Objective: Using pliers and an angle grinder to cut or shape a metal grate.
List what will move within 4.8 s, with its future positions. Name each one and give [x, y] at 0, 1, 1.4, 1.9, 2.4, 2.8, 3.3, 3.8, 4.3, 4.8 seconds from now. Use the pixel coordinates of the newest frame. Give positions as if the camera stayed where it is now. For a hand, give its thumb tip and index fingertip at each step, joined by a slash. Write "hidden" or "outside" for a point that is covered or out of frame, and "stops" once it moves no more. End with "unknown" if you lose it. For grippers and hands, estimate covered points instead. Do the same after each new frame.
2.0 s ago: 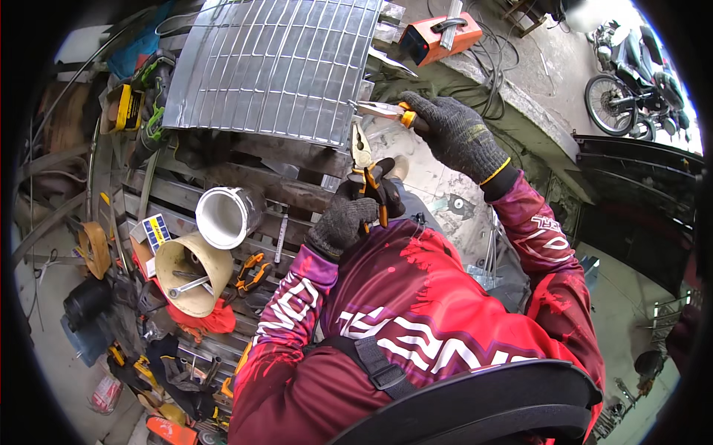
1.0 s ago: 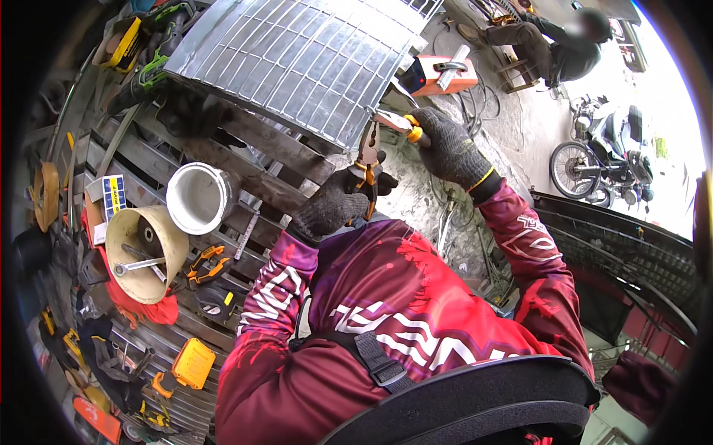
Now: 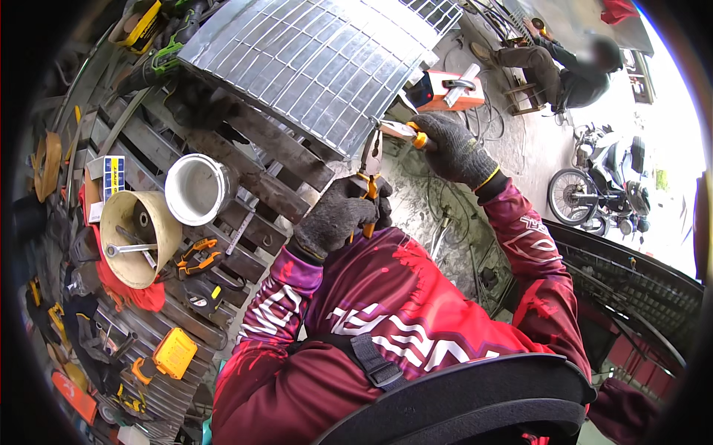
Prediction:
pliers with yellow-black handles: [369, 180] [369, 188] [369, 186] [359, 187] [357, 193] [335, 181] [360, 198] [355, 198] [360, 205] [361, 205]
pliers with orange-black handles: [414, 137] [405, 139] [409, 139] [405, 134] [396, 137] [394, 138] [392, 132] [391, 137] [392, 141] [395, 144]
left hand: [377, 212]/[390, 194] [370, 224]/[399, 200] [381, 211]/[384, 203] [378, 215]/[374, 207] [370, 216]/[371, 230] [345, 214]/[341, 208] [370, 223]/[373, 208] [371, 233]/[367, 229] [376, 233]/[377, 237] [372, 225]/[376, 220]
right hand: [431, 143]/[413, 123] [423, 147]/[402, 127] [426, 146]/[406, 130] [418, 140]/[404, 122] [409, 140]/[402, 126] [408, 144]/[399, 130] [410, 138]/[396, 121] [408, 141]/[396, 127] [407, 144]/[399, 125] [411, 145]/[397, 113]

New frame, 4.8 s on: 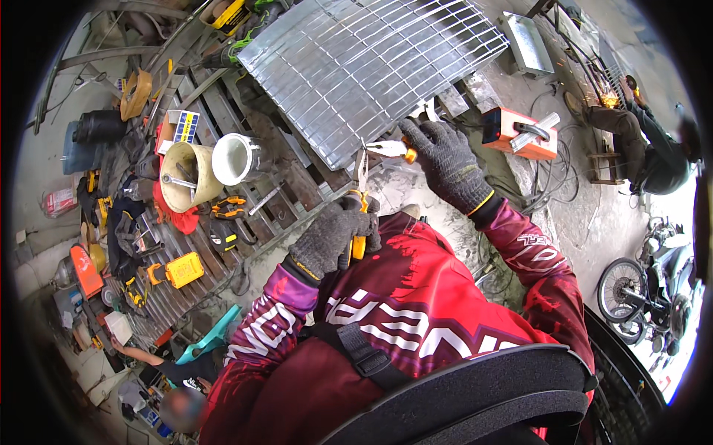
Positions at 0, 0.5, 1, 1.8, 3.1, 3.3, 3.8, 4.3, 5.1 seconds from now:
pliers with yellow-black handles: [361, 195] [364, 190] [369, 192] [369, 193] [374, 194] [375, 193] [385, 193] [394, 190] [396, 184]
pliers with orange-black handles: [407, 150] [415, 148] [421, 147] [421, 148] [425, 140] [426, 134] [432, 133] [447, 136] [435, 131]
left hand: [365, 214]/[374, 214] [374, 217]/[375, 234] [372, 219]/[379, 216] [380, 222]/[382, 225] [382, 222]/[388, 209] [385, 226]/[392, 219] [395, 219]/[398, 203] [403, 215]/[410, 206] [406, 210]/[411, 207]
right hand: [425, 155]/[407, 120] [429, 156]/[417, 129] [434, 155]/[424, 137] [430, 153]/[424, 134] [433, 142]/[423, 122] [436, 136]/[428, 114] [444, 136]/[437, 112] [463, 135]/[451, 119] [450, 133]/[436, 115]

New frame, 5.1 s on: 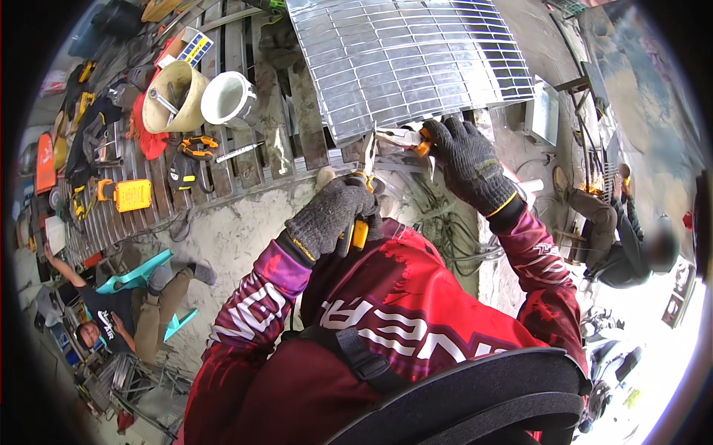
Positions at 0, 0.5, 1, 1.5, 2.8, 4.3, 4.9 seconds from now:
pliers with yellow-black handles: [365, 178] [366, 178] [367, 179] [368, 179] [370, 180] [364, 187] [354, 190]
pliers with orange-black handles: [421, 141] [419, 147] [428, 146] [428, 143] [430, 152] [435, 151] [421, 158]
left hand: [367, 205]/[372, 204] [370, 213]/[376, 204] [371, 222]/[371, 226] [374, 208]/[373, 217] [374, 203]/[379, 198] [363, 211]/[360, 196] [352, 215]/[347, 200]
right hand: [435, 148]/[428, 127] [435, 156]/[426, 131] [437, 156]/[432, 136] [435, 150]/[433, 129] [445, 160]/[430, 142] [446, 156]/[434, 139] [436, 167]/[419, 147]

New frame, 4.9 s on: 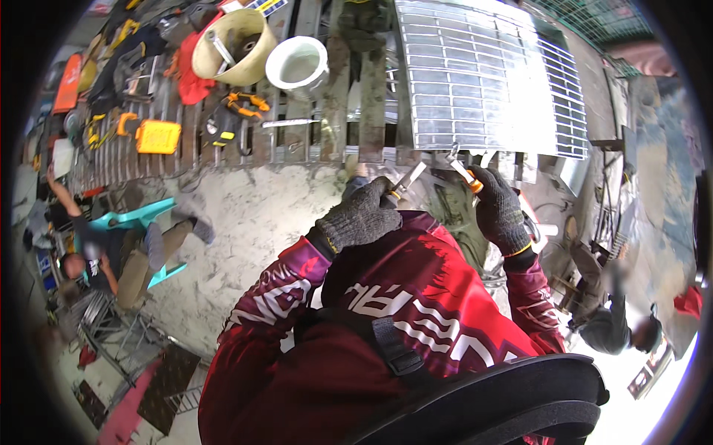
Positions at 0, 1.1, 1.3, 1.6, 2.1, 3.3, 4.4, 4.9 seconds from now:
pliers with yellow-black handles: [398, 190] [276, 134] [280, 136] [275, 128] [276, 131] [271, 116] [290, 123] [290, 123]
pliers with orange-black handles: [472, 181] [389, 146] [371, 139] [357, 132] [358, 127] [372, 151] stops
left hand: [390, 215]/[387, 197] [278, 143]/[274, 113] [279, 144]/[277, 117] [276, 138]/[274, 114] [272, 145]/[275, 119] [260, 123]/[266, 94] [295, 192]/[301, 189] [383, 259]/[391, 259]
right hand: [482, 193]/[473, 170] [380, 182]/[391, 150] [365, 169]/[380, 140] [354, 144]/[375, 131] [344, 145]/[376, 125] [344, 234]/[350, 218] [356, 274]/[364, 267] [338, 337]/[345, 337]

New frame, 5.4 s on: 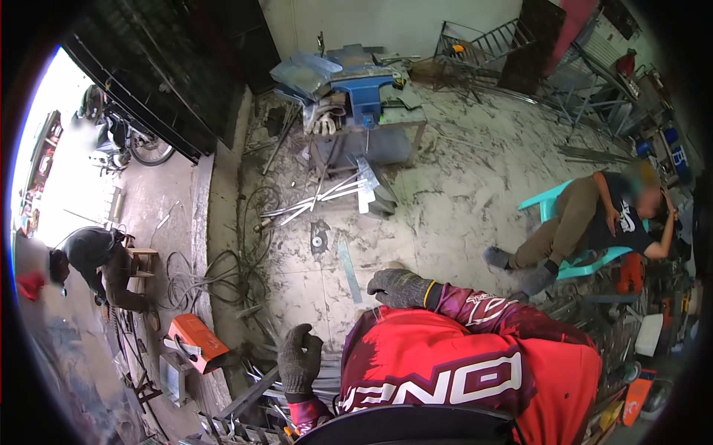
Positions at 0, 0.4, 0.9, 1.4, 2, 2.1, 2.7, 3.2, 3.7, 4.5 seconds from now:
metal tray with wire grate: outside outside outside outside outside outside outside outside outside [220, 314]
left hand: [313, 340]/[307, 329] [256, 381]/[250, 376] outside outside outside outside outside outside outside [201, 383]/[205, 381]
right hand: [378, 296]/[373, 292] [369, 256]/[362, 252] [364, 266]/[360, 265] [406, 246]/[407, 244] [405, 255]/[412, 259] [414, 248]/[416, 249] [317, 273]/[314, 271] [252, 436]/[255, 429] outside/[263, 442] [293, 348]/[280, 321]

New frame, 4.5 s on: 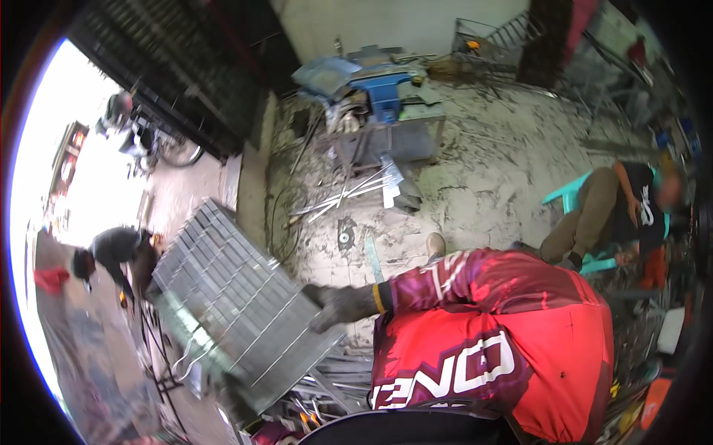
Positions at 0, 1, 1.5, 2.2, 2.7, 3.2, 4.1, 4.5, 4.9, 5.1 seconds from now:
metal tray with wire grate: [239, 306] [472, 94] [467, 65] [427, 62] [422, 66] [418, 71] stops
yellow angle grinder: [472, 46] [472, 46] [472, 46] [472, 46] [472, 46] [472, 46] [483, 61] [477, 52] outside outside
left hand: [213, 382]/[218, 380] [439, 128]/[437, 127] [455, 100]/[457, 103] [447, 96]/[446, 96] [451, 117]/[449, 119] [439, 133]/[442, 137] [452, 107]/[449, 119] [447, 91]/[440, 95] [446, 14]/[435, 18] [447, 8]/[441, 15]
right hand: [312, 335]/[299, 312] [529, 129]/[521, 115] [514, 70]/[503, 69] [446, 48]/[435, 53] [433, 61]/[420, 66] [426, 66]/[414, 75] [471, 78]/[472, 80] [468, 65]/[469, 67] [432, 7]/[429, 10] [427, 4]/[420, 4]

